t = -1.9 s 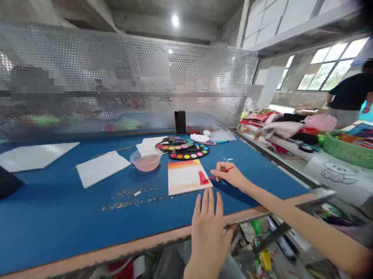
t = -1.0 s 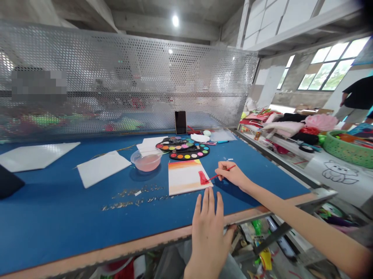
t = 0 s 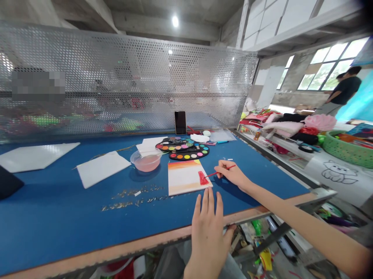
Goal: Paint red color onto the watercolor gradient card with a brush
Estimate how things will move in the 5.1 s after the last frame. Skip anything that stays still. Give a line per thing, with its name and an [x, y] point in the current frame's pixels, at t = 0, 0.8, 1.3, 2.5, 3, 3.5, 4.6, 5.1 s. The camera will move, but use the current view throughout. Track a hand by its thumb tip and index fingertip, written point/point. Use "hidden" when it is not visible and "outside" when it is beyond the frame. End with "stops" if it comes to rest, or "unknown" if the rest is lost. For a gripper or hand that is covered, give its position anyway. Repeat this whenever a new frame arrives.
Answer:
left hand: [233, 221]/[220, 193] [234, 221]/[220, 192] [232, 220]/[219, 192] [227, 215]/[216, 191] [230, 221]/[219, 193] [234, 222]/[220, 192] stops

